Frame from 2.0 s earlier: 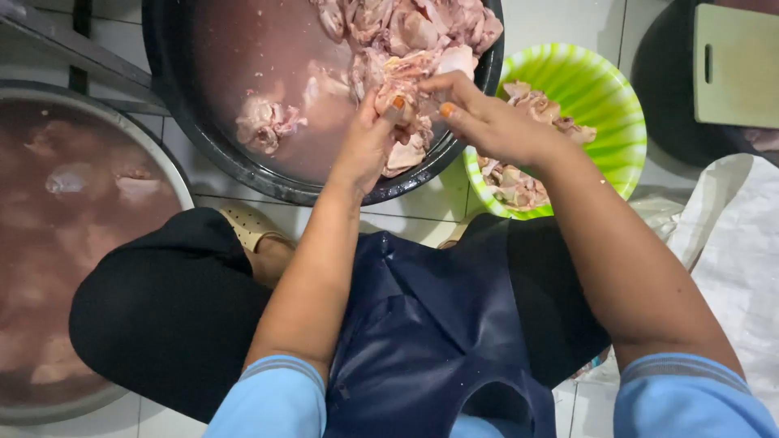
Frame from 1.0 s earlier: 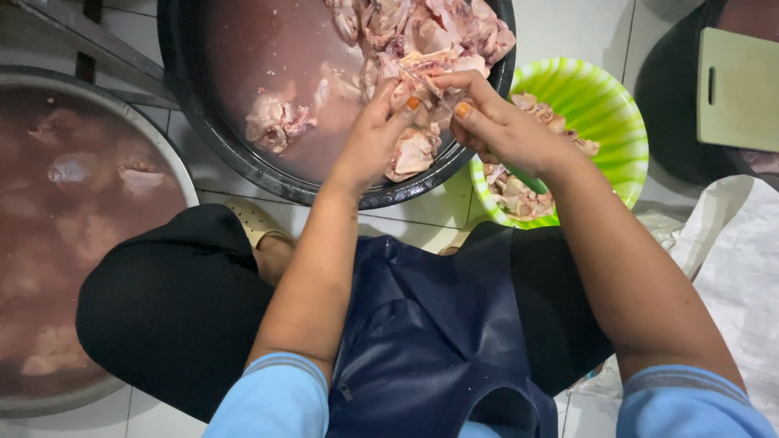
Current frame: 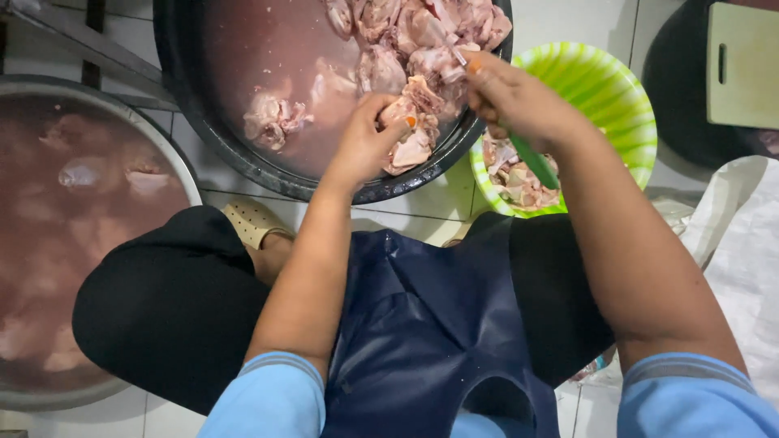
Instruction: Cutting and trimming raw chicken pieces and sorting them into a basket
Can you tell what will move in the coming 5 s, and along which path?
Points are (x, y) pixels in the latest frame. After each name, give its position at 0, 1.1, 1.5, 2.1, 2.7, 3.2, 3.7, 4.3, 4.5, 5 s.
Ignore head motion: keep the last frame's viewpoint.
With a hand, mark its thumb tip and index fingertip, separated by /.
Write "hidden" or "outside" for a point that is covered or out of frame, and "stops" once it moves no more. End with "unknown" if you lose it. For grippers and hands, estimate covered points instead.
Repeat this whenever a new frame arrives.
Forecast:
green-handled knife: (493, 107) (517, 113) (469, 130) (495, 106) hidden hidden hidden (533, 94) (521, 100) (465, 121)
bony raw chicken piece: (411, 102) (412, 95) (418, 89) (460, 66) (542, 104) stops
raw chicken piece with pale skin: (410, 148) (410, 148) (410, 148) (410, 148) (417, 134) (418, 129) (418, 123) (405, 126) (381, 135) (415, 120)
left hand: (407, 122)/(406, 109) (405, 109)/(408, 103) (402, 102)/(410, 94) (399, 112)/(406, 109) (412, 163)/(410, 127) (406, 161)/(424, 124) (412, 155)/(427, 131) (399, 146)/(392, 118) (378, 131)/(359, 114) (387, 113)/(415, 101)
right hand: (470, 72)/(468, 99) (491, 57)/(472, 42) (434, 108)/(433, 48) (474, 98)/(469, 76) (578, 81)/(597, 83) unknown

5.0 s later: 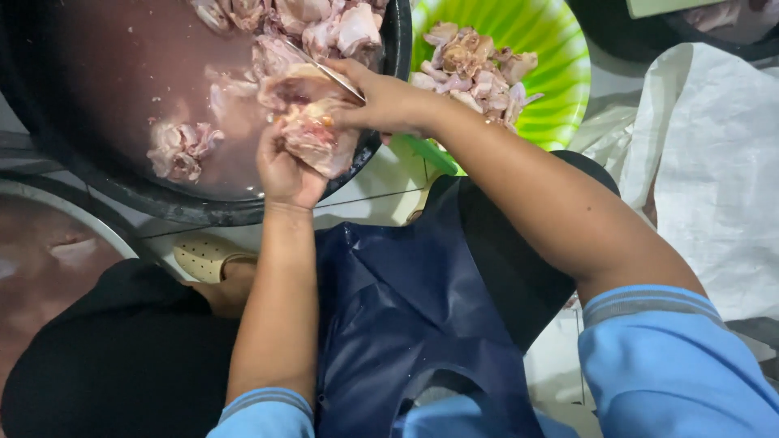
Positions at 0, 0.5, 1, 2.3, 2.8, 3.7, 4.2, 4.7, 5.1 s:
green-handled knife: (371, 106) (404, 127) (364, 88) (396, 80) (402, 117) (364, 109) (371, 77) (404, 53) (411, 51)
raw chicken piece with pale skin: (314, 122) (324, 117) (327, 117) (324, 140) (334, 135) (337, 143) stops
flap of chicken skin: hidden hidden hidden (340, 63) (331, 87) (313, 109) (321, 97) (351, 69) (360, 63)
left hand: (285, 120)/(315, 96) (324, 117)/(322, 100) (336, 123)/(311, 92) (319, 144)/(312, 100) (333, 127)/(328, 116) (321, 108)/(318, 102) (315, 107)/(308, 93) (327, 117)/(299, 94) (331, 121)/(304, 102)
right hand: (332, 121)/(326, 66) (338, 102)/(333, 55) (328, 105)/(335, 69) (348, 65)/(368, 90) (342, 102)/(353, 77) (328, 115)/(330, 99) (335, 71)/(353, 101) (377, 28)/(380, 38) (391, 13)/(399, 19)

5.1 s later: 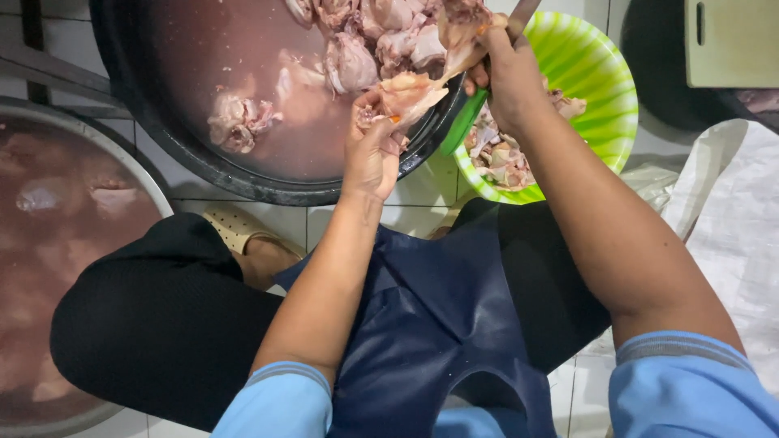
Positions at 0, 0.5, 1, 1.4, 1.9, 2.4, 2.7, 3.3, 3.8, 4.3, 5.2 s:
green-handled knife: (489, 71) (523, 64) (566, 71) (497, 107) (518, 81) (616, 97) (586, 95) (572, 90) (522, 77) (454, 111) (457, 118)
raw chicken piece with pale skin: (398, 143) (398, 143) (398, 143) (398, 143) (398, 143) (388, 139) (386, 142) (392, 134) (381, 121) (381, 124) (398, 126)
flap of chicken skin: (436, 73) (391, 98) (404, 114) (424, 109) (454, 81) (515, 66) stops
left hand: (397, 121)/(377, 98) (386, 124)/(362, 101) (402, 124)/(382, 101) (423, 128)/(408, 92) (395, 119)/(386, 102) (377, 144)/(372, 129) (359, 140)/(357, 128) (376, 154)/(401, 123) (378, 126)/(380, 102) (358, 119)/(367, 102) (402, 149)/(391, 112)
right hand: (481, 33)/(485, 40) outside/(516, 14) (528, 45)/(531, 53) (455, 113)/(461, 99) (477, 90)/(481, 79) (580, 59)/(586, 60) (546, 77)/(554, 69) (540, 78)/(535, 74) (506, 81)/(507, 80) (412, 114)/(416, 96) (417, 120)/(420, 124)

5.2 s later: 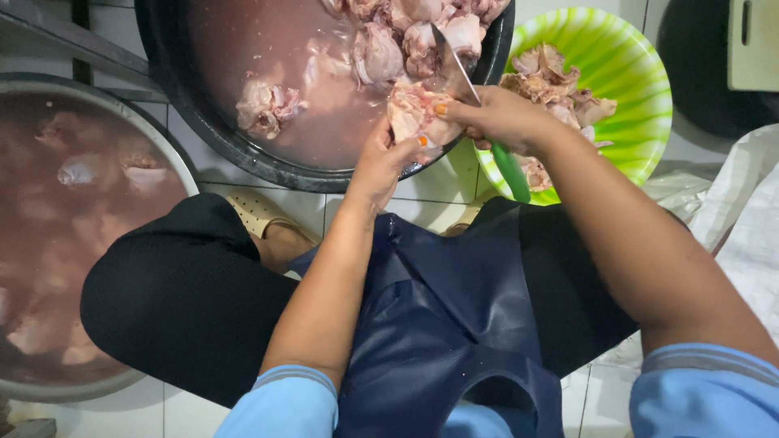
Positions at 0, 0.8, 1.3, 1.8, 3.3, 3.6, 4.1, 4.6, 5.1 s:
green-handled knife: (481, 112) (439, 125) (445, 126) (485, 130) (490, 91) (505, 130) (463, 115) (468, 119) (437, 107)
raw chicken piece with pale skin: (421, 118) (400, 124) (393, 120) (403, 113) (383, 117) (362, 121) stops
left hand: (423, 142)/(415, 104) (423, 130)/(407, 110) (413, 133)/(397, 103) (412, 138)/(394, 94) (404, 114)/(406, 106) (407, 118)/(402, 112) (424, 124)/(409, 109) (405, 123)/(404, 106) (408, 115)/(399, 112)
right hand: (440, 112)/(443, 117) (421, 140)/(430, 114) (419, 137)/(424, 108) (437, 107)/(431, 100) (460, 66)/(443, 69) (448, 105)/(423, 65) (436, 106)/(408, 83) (443, 121)/(419, 78) (426, 109)/(404, 66)

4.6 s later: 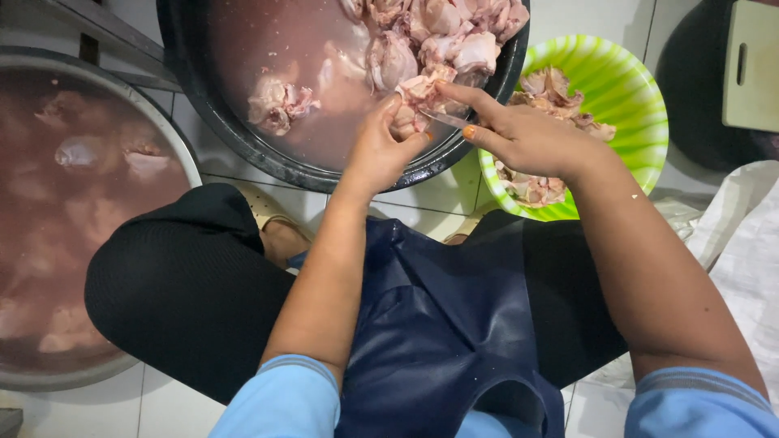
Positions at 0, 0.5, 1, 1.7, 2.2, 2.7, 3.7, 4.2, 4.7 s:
green-handled knife: (487, 133) (458, 119) (473, 123) (525, 113) hidden hidden (470, 162) (446, 145) (451, 148)
raw chicken piece with pale skin: (373, 126) (373, 126) (373, 126) (373, 126) (382, 128) (382, 123) (418, 134) (414, 140) (421, 141)
reddish raw chicken trimming: (417, 100) (412, 104) (417, 105) (462, 118) (553, 108) stops
left hand: (424, 132)/(424, 115) (427, 125)/(418, 120) (431, 134)/(421, 126) (467, 150)/(448, 135) (375, 126)/(358, 109) (394, 138)/(374, 110) (415, 169)/(402, 108) (441, 168)/(415, 132) (445, 173)/(438, 157)
right hand: (464, 133)/(442, 90) (447, 120)/(429, 77) (450, 126)/(427, 86) (472, 118)/(480, 100) unknown

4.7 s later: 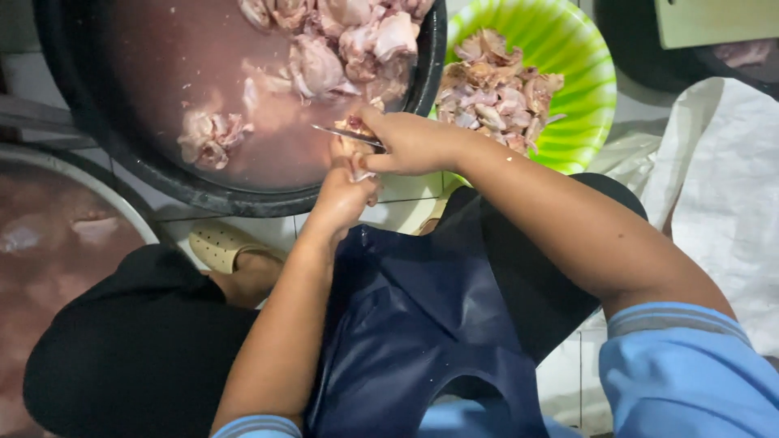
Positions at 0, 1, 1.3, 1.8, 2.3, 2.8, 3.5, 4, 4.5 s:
green-handled knife: (387, 146) (429, 139) (421, 140) (413, 142) (407, 143) (415, 143) (375, 140) (370, 134) (352, 142)
raw chicken piece with pale skin: (354, 146) (360, 141) (353, 135) (330, 129) (321, 122) (324, 125) (312, 116) (311, 120) (304, 118)
left hand: (384, 175)/(376, 159) (386, 181)/(372, 153) (377, 171)/(348, 119) (338, 144)/(331, 145) (288, 113)/(325, 113) (314, 125)/(324, 121) (313, 132)/(322, 134) stops
right hand: (359, 170)/(361, 130) (378, 152)/(366, 123) (365, 132)/(356, 118) (362, 113)/(341, 104) (358, 138)/(336, 103) (363, 152)/(342, 112) (349, 138)/(328, 93) (355, 143)/(332, 94) (333, 136)/(316, 84)

